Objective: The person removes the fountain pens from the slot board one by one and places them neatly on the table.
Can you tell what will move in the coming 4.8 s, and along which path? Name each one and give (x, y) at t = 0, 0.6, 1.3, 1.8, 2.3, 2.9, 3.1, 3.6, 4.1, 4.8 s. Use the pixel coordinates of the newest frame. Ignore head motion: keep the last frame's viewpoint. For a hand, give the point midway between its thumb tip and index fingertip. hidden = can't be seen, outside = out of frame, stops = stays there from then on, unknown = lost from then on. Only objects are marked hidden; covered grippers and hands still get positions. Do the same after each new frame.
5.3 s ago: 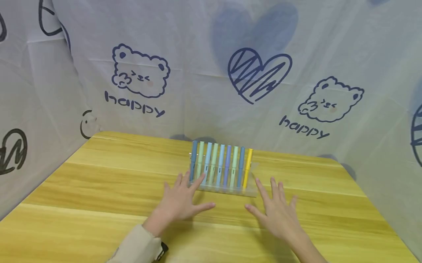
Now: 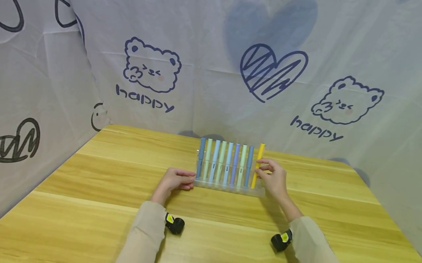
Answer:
yellow fountain pen: (258, 166) (268, 163) (276, 171) (273, 177) (269, 181) (268, 185) (268, 185) (269, 182) (275, 187) (275, 187)
right hand: (253, 164) (263, 160) (269, 166) (267, 170) (264, 174) (262, 177) (261, 178) (263, 175) (263, 170) (253, 167)

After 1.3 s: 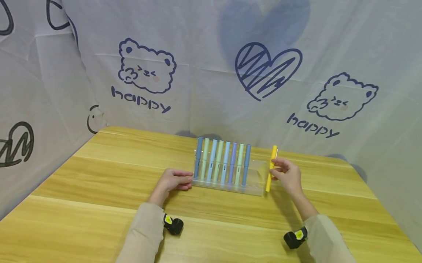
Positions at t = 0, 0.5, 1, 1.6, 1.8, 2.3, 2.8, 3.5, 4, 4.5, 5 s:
yellow fountain pen: (272, 169) (268, 175) (265, 180) (263, 183) (264, 183) (263, 181) (267, 185) stops
right hand: (266, 164) (264, 169) (261, 172) (259, 175) (259, 176) (261, 174) (260, 169) (251, 166) (245, 164) stops

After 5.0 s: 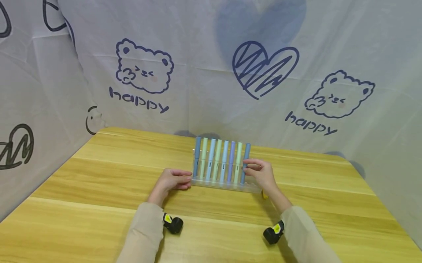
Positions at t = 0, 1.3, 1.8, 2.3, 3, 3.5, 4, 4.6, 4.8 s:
dark blue fountain pen: (245, 164) (258, 158) (269, 160) (273, 166) (271, 175) stops
right hand: (241, 164) (254, 156) (264, 158) (267, 162) (266, 169) (266, 173) stops

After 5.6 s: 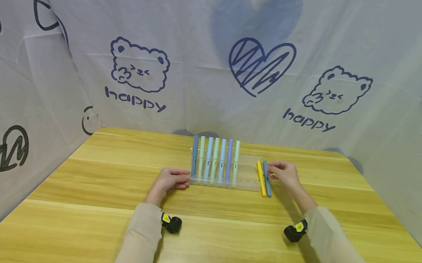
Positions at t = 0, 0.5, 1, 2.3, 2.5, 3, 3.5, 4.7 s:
pale green fountain pen: (236, 161) (236, 161) (236, 161) (236, 161) (236, 161) (237, 161) (239, 161) (258, 157)
right hand: (263, 164) (255, 161) (246, 160) (232, 160) (232, 161) (233, 161) (235, 160) (253, 155)

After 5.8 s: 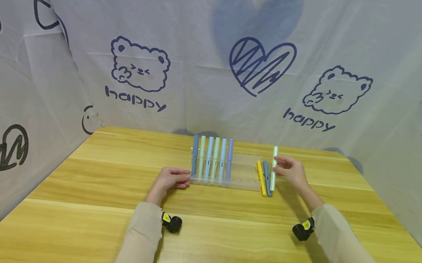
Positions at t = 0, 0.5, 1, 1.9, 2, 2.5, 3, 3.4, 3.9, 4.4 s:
pale green fountain pen: (274, 168) (275, 174) (274, 177) stops
right hand: (268, 161) (270, 166) (269, 169) (268, 171) (268, 171) (269, 166) (263, 164) (254, 162) (243, 160) (233, 158)

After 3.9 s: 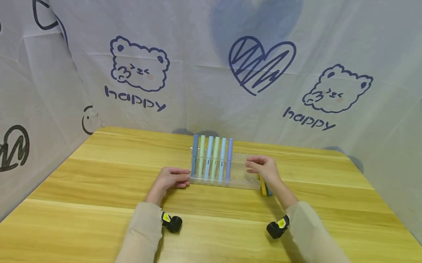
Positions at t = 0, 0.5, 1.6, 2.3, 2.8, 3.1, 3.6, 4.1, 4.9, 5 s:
purple fountain pen: (229, 159) (229, 159) (229, 160) (231, 159) (234, 156) (238, 154) (249, 155) (263, 157) (278, 159) (281, 160)
right hand: (242, 160) (233, 158) (226, 159) (227, 158) (230, 155) (234, 153) (246, 153) (259, 154) (271, 156) (274, 157)

